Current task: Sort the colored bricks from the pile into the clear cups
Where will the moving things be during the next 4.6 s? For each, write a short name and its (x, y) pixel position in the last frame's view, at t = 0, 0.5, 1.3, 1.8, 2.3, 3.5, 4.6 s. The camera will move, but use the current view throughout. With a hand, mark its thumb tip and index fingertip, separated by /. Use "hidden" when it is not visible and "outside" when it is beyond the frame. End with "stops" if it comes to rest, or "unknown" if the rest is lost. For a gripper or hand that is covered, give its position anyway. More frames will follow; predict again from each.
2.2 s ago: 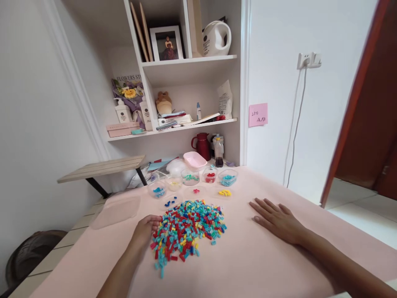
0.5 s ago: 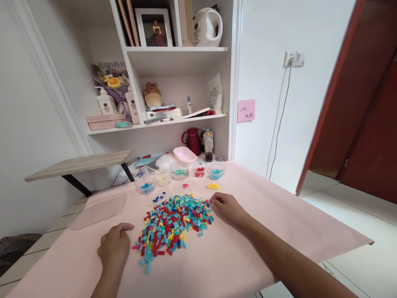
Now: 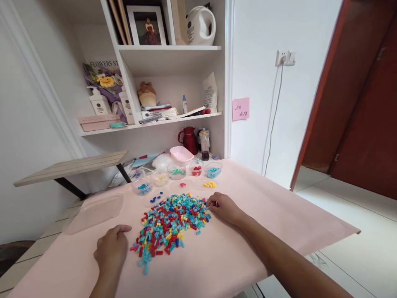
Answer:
light blue brick: (208, 207) (209, 206) (213, 170) hidden hidden hidden hidden
light blue brick: hidden hidden hidden hidden (208, 218) (211, 218) (214, 174)
right hand: (212, 209)/(207, 209) (211, 211)/(211, 213) (218, 171)/(214, 173) (211, 212)/(211, 213) (213, 221)/(207, 217) (215, 223)/(212, 219) (216, 177)/(214, 178)

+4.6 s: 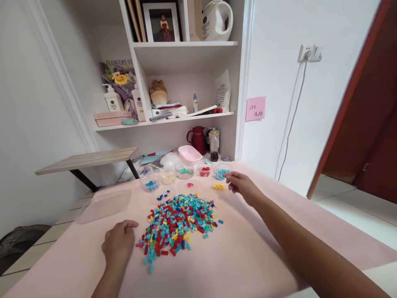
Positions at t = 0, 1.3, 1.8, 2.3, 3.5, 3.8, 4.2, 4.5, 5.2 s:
teal brick: (221, 222) (221, 222) (222, 222) (219, 213) (177, 180) hidden hidden hidden hidden
dark blue brick: hidden hidden hidden hidden hidden (215, 226) (215, 226) (216, 225) (204, 210)
right hand: (226, 178)/(224, 179) (227, 225)/(221, 219) (227, 227)/(224, 223) (220, 217)/(223, 214) (178, 182)/(179, 182) (219, 214)/(221, 217) (222, 229)/(215, 224) (220, 228)/(216, 225) (205, 213)/(205, 215)

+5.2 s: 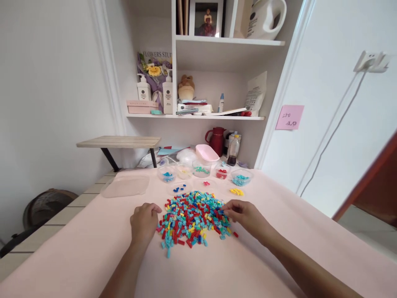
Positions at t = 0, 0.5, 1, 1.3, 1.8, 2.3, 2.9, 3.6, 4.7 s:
dark blue brick: (223, 209) (188, 180) (187, 186) (187, 186) (187, 186) (187, 186) (187, 186) (187, 186) hidden
blue brick: hidden hidden hidden hidden hidden hidden (224, 218) (225, 221) (179, 177)
right hand: (225, 212)/(224, 214) (189, 182)/(187, 183) (227, 193)/(224, 194) (238, 195)/(236, 199) (232, 232)/(225, 226) (231, 226)/(221, 219) (229, 220)/(226, 221) (229, 227)/(227, 225) (180, 177)/(181, 179)

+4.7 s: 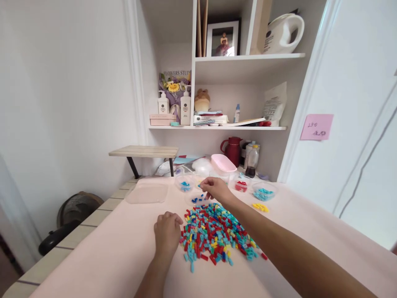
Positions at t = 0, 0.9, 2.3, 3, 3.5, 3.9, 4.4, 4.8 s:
red brick: (264, 257) (264, 257) (259, 240) hidden hidden hidden hidden hidden
right hand: (201, 187)/(202, 188) (241, 201)/(237, 200) (274, 243)/(263, 241) (268, 246)/(253, 241) (270, 248)/(253, 243) (273, 250)/(255, 247) (272, 255)/(261, 251) (273, 258)/(262, 254)

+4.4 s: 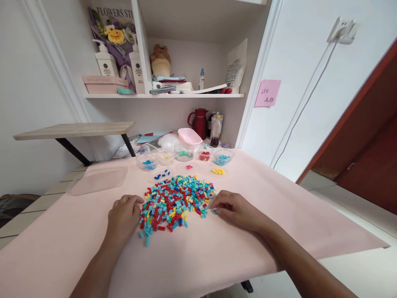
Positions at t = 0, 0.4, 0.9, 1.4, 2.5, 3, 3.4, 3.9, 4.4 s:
light blue brick: (214, 212) (215, 211) (220, 169) (222, 153) hidden hidden hidden hidden hidden
right hand: (220, 211)/(211, 210) (221, 212)/(213, 212) (223, 173)/(219, 171) (227, 151)/(222, 152) (213, 198)/(210, 202) (223, 207)/(211, 205) (223, 210)/(216, 209) (220, 207)/(213, 208) (217, 190)/(215, 190)

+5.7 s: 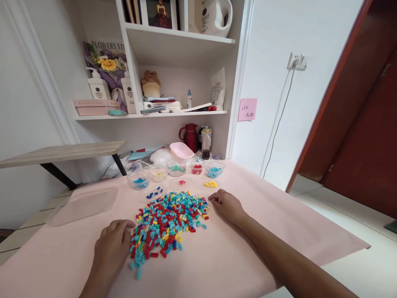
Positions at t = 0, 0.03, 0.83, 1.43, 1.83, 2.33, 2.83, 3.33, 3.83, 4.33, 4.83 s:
light blue brick: (204, 226) (204, 226) (204, 226) (204, 226) (204, 226) (205, 228) (206, 215) (219, 168) hidden hidden hidden
right hand: (215, 202)/(210, 201) (215, 202)/(209, 202) (210, 211)/(206, 208) (211, 209)/(206, 207) (209, 220)/(204, 220) (208, 234)/(205, 228) (208, 217)/(207, 216) (221, 162)/(221, 162) (209, 188)/(208, 191) (210, 208)/(206, 205) (207, 210)/(204, 209)

